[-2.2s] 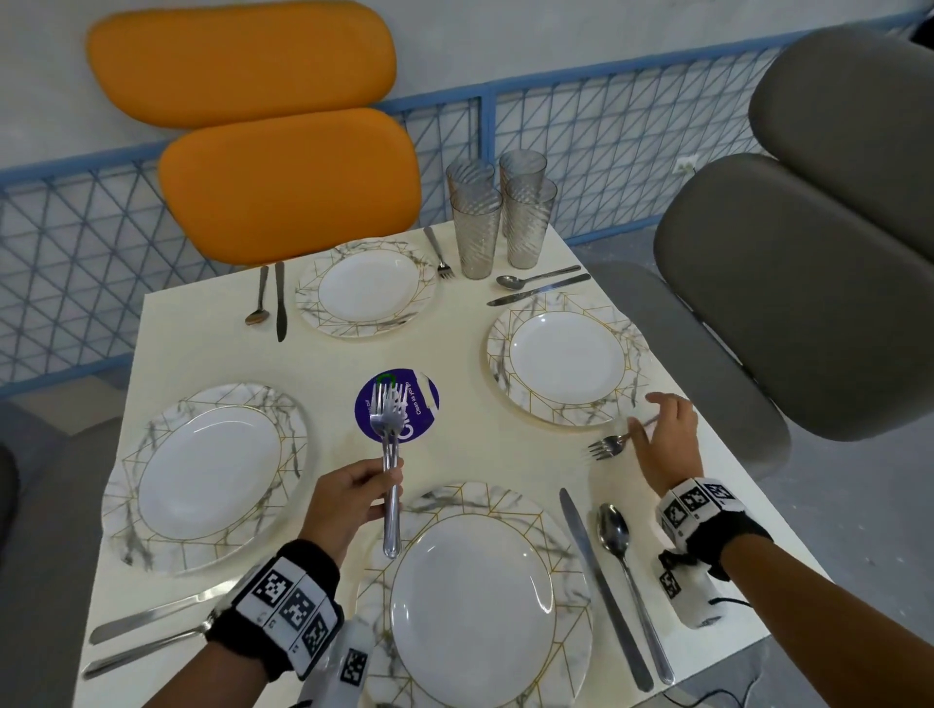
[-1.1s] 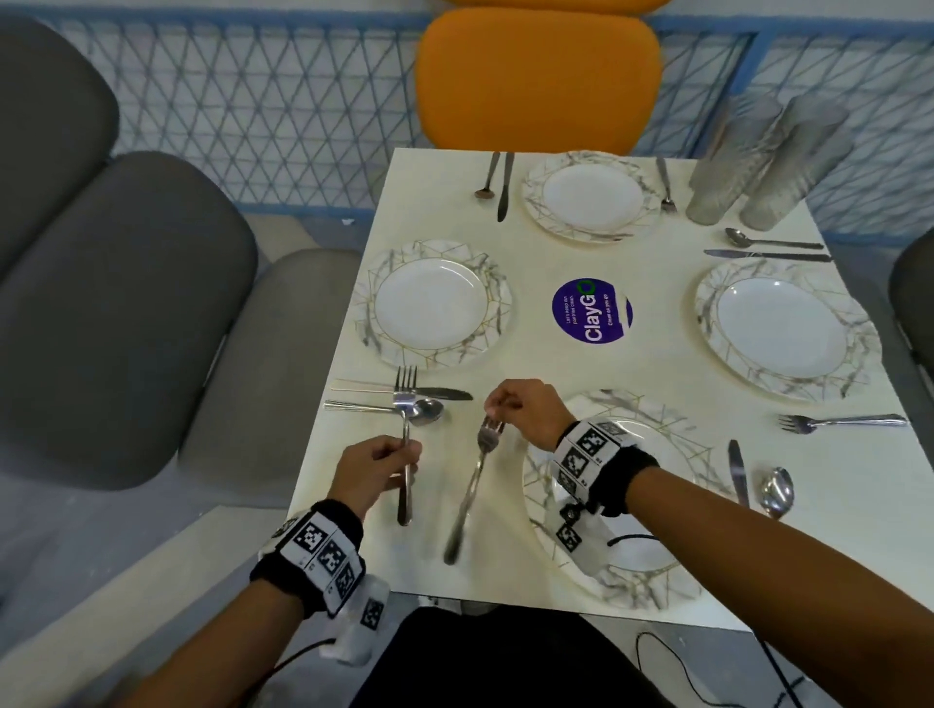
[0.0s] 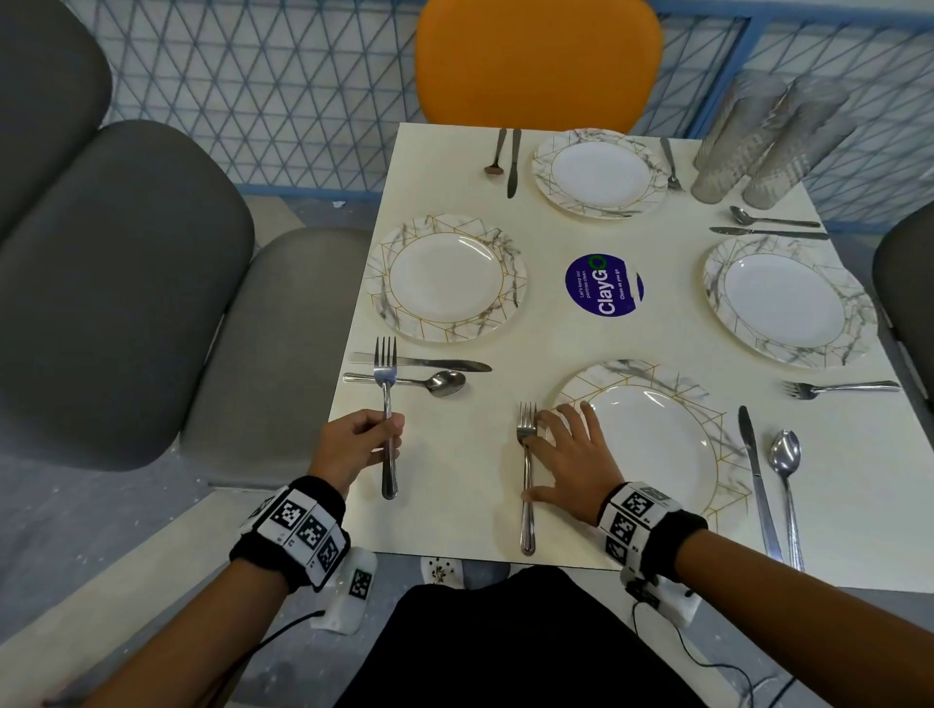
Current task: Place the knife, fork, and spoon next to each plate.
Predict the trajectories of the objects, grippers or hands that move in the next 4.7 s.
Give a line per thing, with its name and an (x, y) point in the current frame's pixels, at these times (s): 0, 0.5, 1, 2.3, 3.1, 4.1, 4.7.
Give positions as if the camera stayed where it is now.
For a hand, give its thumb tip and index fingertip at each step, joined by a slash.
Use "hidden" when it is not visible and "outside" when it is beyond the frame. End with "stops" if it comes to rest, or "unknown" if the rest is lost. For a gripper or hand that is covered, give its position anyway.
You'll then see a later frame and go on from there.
silver fork: (387, 415) (402, 415) (414, 404) (452, 208) (439, 207) (428, 207) (431, 210)
left hand: (401, 420)/(402, 424) (414, 417)/(418, 417) (419, 406)/(429, 396) (362, 274)/(365, 264) (334, 300)/(337, 289) (342, 313)/(345, 303) (339, 291)/(344, 283)
right hand: (527, 518)/(540, 458) (522, 514)/(535, 457) (522, 463)/(532, 434) (469, 196)/(467, 200) (439, 203)/(444, 206) (423, 208)/(431, 203) (471, 193)/(476, 171)

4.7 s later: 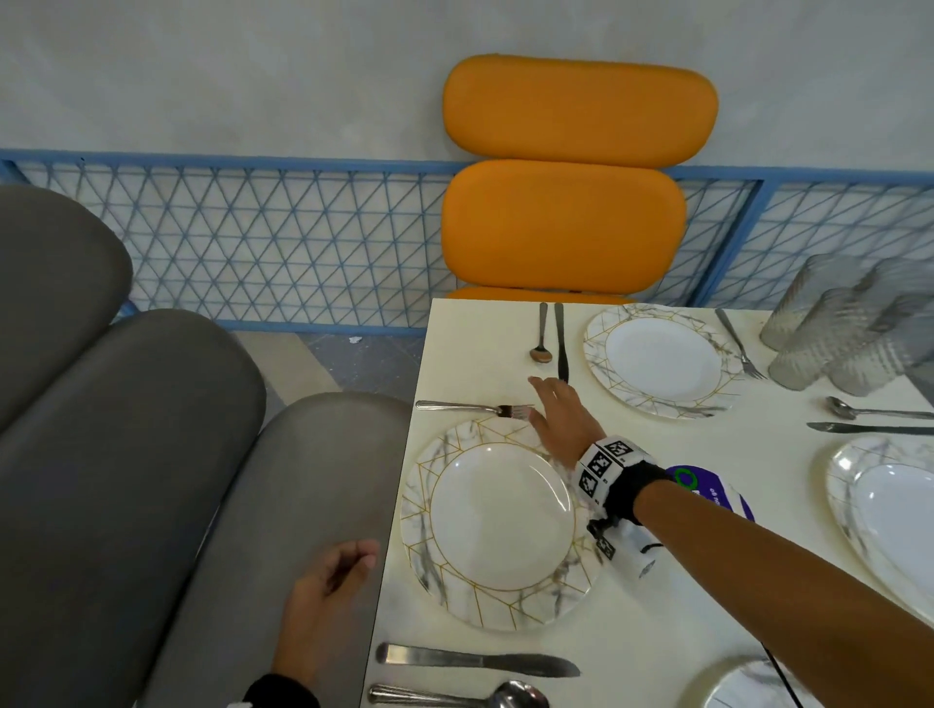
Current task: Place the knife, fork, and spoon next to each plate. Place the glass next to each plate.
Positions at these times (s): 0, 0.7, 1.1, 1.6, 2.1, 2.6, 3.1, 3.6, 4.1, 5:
clear ribbed glass: (817, 342) (817, 342) (817, 342) (835, 313) (686, 386) (662, 423) (661, 417) stops
clear ribbed glass: (883, 347) (883, 347) (883, 347) (891, 338) (807, 402) (798, 427) (802, 432) (809, 431) stops
clear ribbed glass: (880, 292) (880, 292) (880, 292) (880, 292) (880, 292) (880, 292) (880, 292) (880, 292) (880, 292) (889, 315)
left hand: (371, 561)/(379, 552) (719, 431)/(704, 375) (873, 348)/(874, 294) (868, 322)/(850, 314) (719, 396)/(710, 388) (700, 454)/(642, 360) (703, 439)/(626, 369) (704, 443)/(623, 366) (850, 309)/(820, 240) (815, 300)/(812, 273)
right hand: (531, 405)/(533, 374) (876, 405)/(906, 365) (931, 355)/outside (930, 343)/outside (844, 410)/(872, 406) (823, 459)/(881, 389) (814, 452)/(852, 407) (813, 453)/(851, 406) outside (899, 331)/(901, 328)

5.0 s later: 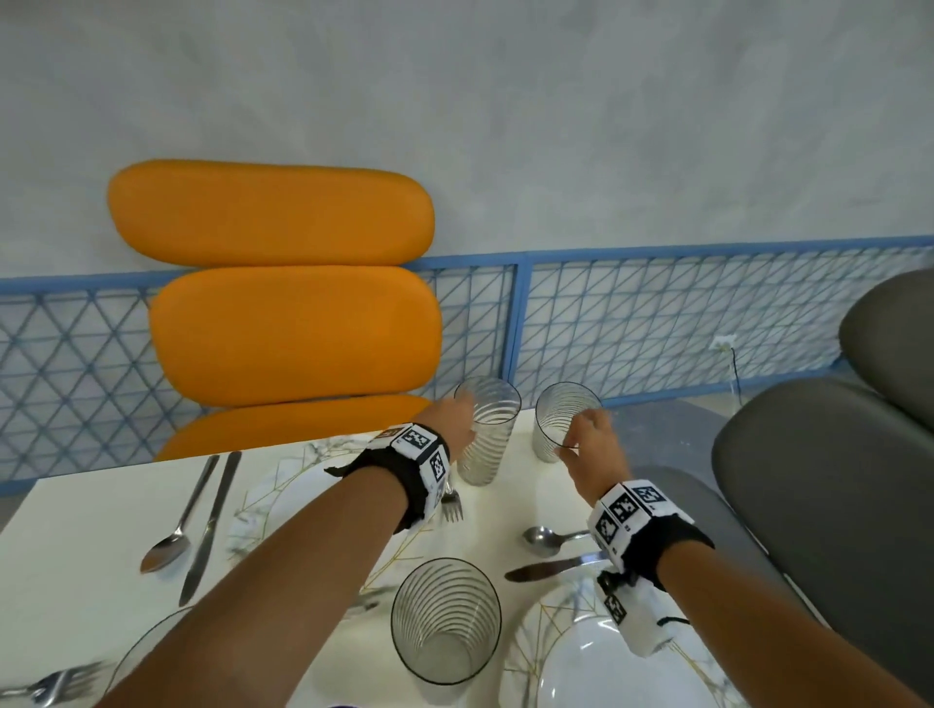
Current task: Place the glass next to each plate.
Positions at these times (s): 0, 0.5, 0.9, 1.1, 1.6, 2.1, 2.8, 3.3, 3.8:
clear ribbed glass: (149, 650) (149, 650) (149, 650) (149, 650) (149, 650) (149, 650) (149, 650) (202, 700) (219, 660)
clear ribbed glass: (445, 623) (445, 623) (445, 623) (445, 623) (445, 623) (445, 623) (445, 623) (447, 628) (449, 599)
clear ribbed glass: (486, 429) (337, 327) outside outside outside outside outside stops
clear ribbed glass: (563, 420) (617, 417) outside outside outside outside outside stops
left hand: (472, 425)/(473, 389) (324, 351)/(308, 301) unknown
right hand: (562, 445)/(565, 441) (640, 453)/(656, 442) outside outside outside outside outside/(615, 689) outside/(467, 551) (441, 669)/(472, 533)

